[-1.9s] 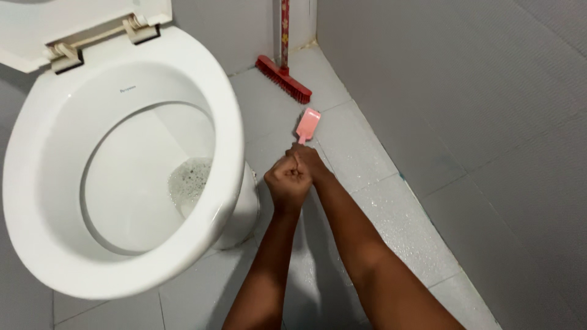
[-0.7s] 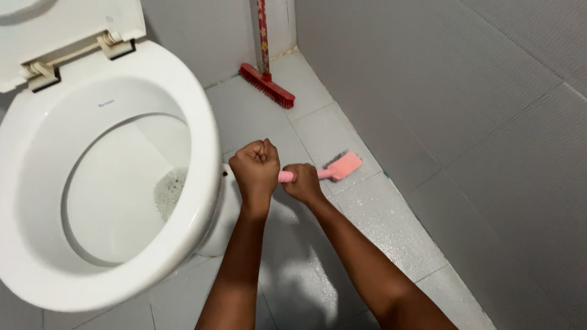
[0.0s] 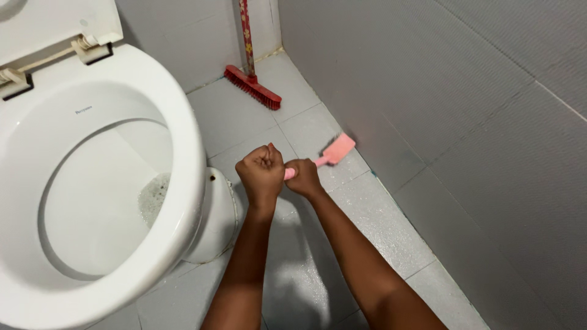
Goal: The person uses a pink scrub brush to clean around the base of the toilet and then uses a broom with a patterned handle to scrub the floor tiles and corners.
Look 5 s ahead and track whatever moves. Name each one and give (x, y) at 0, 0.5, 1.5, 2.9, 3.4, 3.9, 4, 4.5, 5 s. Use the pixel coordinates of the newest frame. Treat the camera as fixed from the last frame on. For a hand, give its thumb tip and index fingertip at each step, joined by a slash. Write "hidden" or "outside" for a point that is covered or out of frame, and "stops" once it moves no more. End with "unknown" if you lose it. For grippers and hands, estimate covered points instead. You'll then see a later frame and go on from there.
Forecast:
pink scrub brush: (319, 161) (315, 149) (305, 146) (327, 175) (341, 197) (325, 195) (313, 190) (302, 206) (277, 213)
left hand: (272, 145)/(266, 169) (279, 158)/(273, 180) (283, 161)/(274, 182) (278, 169)/(280, 194) (287, 171)/(289, 195) (258, 192)/(262, 214) (249, 201)/(254, 224) (232, 212)/(239, 235) (209, 222)/(220, 244)
right hand: (283, 173)/(289, 176) (282, 175)/(291, 172) (275, 164)/(283, 171) (291, 183)/(303, 188) (304, 196)/(312, 202) (291, 205)/(294, 206) (284, 207)/(284, 205) (275, 219)/(277, 219) (247, 225)/(254, 224)

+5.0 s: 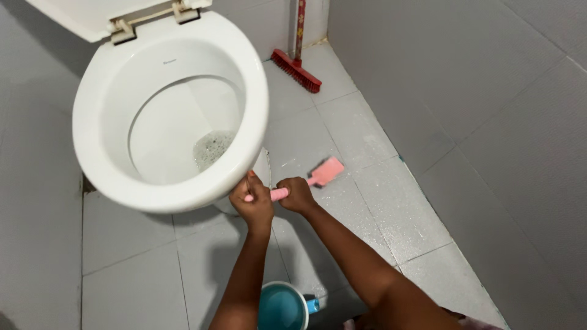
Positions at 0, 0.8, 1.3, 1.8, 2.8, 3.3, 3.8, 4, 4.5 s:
pink scrub brush: (308, 182) (294, 174) (315, 179) (314, 170) (324, 175) (332, 187) (331, 171) (331, 158) (314, 116)
left hand: (253, 174)/(260, 196) (264, 187)/(268, 209) (264, 188)/(264, 210) (273, 188)/(271, 210) (271, 189)/(277, 206) (268, 177)/(270, 197) (291, 167)/(285, 192) (306, 164)/(295, 158) (307, 91)/(301, 76)
right hand: (277, 194)/(283, 195) (267, 197)/(279, 195) (287, 195)/(295, 195) (289, 193)/(298, 191) (301, 194)/(305, 194) (302, 196)/(306, 195) (296, 183)/(302, 182) (296, 171)/(300, 169) (306, 128)/(311, 127)

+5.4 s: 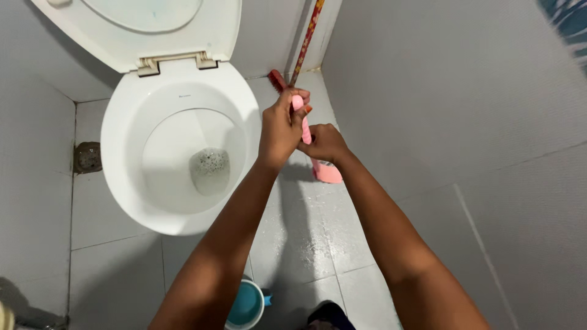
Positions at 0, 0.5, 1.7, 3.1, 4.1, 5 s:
pink scrub brush: (306, 137) (312, 121) (465, 78) outside outside outside
left hand: (303, 107)/(304, 96) (316, 85)/(321, 72) (428, 45)/(414, 10) outside outside outside
right hand: (296, 147)/(310, 147) (313, 131)/(313, 121) (373, 106)/(376, 98) outside outside (354, 19)/(358, 17)

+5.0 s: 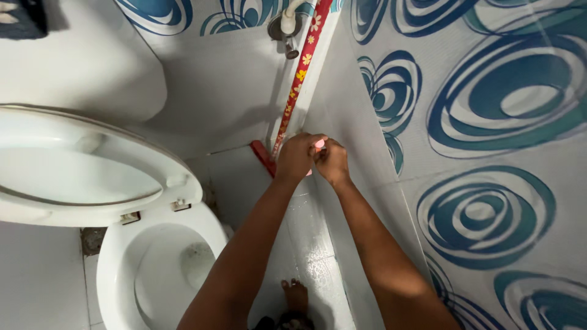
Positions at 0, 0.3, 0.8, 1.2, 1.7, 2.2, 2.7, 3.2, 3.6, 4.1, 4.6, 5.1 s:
pink scrub brush: (318, 147) (314, 145) (309, 137) (305, 137) (305, 111) (297, 119) (287, 141) stops
red broom with floral handle: (301, 75) (301, 75) (301, 75) (301, 75) (301, 75) (288, 76) (280, 109) (170, 180) (136, 196) hidden hidden hidden
left hand: (310, 149)/(324, 139) (308, 145)/(318, 133) (305, 141)/(311, 125) (301, 140)/(306, 127) (299, 129)/(302, 108) (292, 134)/(291, 116) (276, 146)/(274, 126) (227, 147)/(194, 105) outside unknown
right hand: (316, 149)/(320, 146) (311, 147)/(313, 142) (306, 141)/(307, 132) (303, 141)/(304, 131) (310, 117)/(318, 100) (303, 105)/(303, 84) (285, 109)/(291, 108) (237, 157)/(237, 146) (197, 181)/(217, 186) (161, 290)/(168, 274) (168, 329)/(180, 314) outside

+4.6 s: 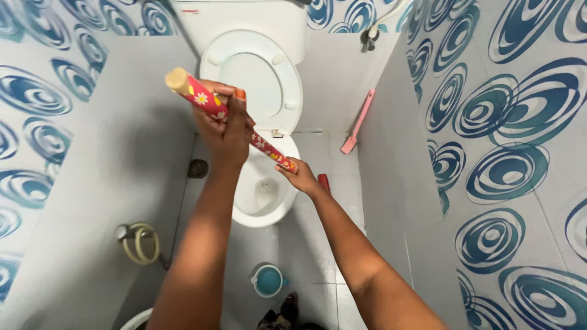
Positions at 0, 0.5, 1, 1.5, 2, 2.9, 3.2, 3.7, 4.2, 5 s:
red broom with floral handle: (264, 147) (241, 179) (204, 221) (169, 249) (195, 253) (212, 247) (196, 238) (230, 238) (203, 228) (242, 210)
left hand: (241, 93)/(226, 93) (208, 144)/(194, 143) (114, 217)/(137, 232) (40, 245)/(57, 273) (92, 288)/(98, 311) (118, 322)/(137, 310) (104, 258)/(108, 276) (163, 278)/(155, 295) (77, 227)/(87, 252) (198, 231)/(183, 245)
right hand: (276, 168)/(280, 168) (256, 190)/(265, 177) (236, 211)/(243, 210) (218, 232)/(224, 233) (236, 231)/(238, 231) (234, 219)/(251, 227) (222, 215)/(235, 223) (245, 216)/(256, 220) (224, 209)/(235, 219) (247, 199)/(259, 201)

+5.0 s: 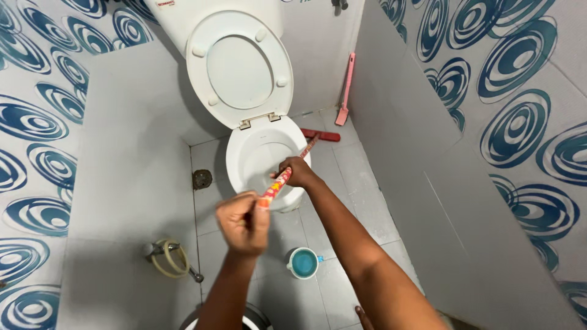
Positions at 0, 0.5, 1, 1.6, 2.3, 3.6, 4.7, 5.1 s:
red broom with floral handle: (283, 179) (286, 164) (280, 168) (286, 181) (268, 189) (260, 189) (290, 164) (302, 151)
left hand: (264, 201)/(253, 220) (279, 191)/(260, 209) (264, 185)/(248, 206) (252, 231)/(256, 229) (200, 228)/(204, 235) (172, 185)/(186, 217) (279, 173)/(279, 198) (307, 171)/(303, 192)
right hand: (273, 179)/(284, 176) (275, 159)/(287, 159) (271, 159)/(283, 161) (278, 169)/(287, 173) (266, 187)/(283, 187) (260, 184)/(274, 189) (276, 165)/(292, 164) (289, 149)/(298, 150)

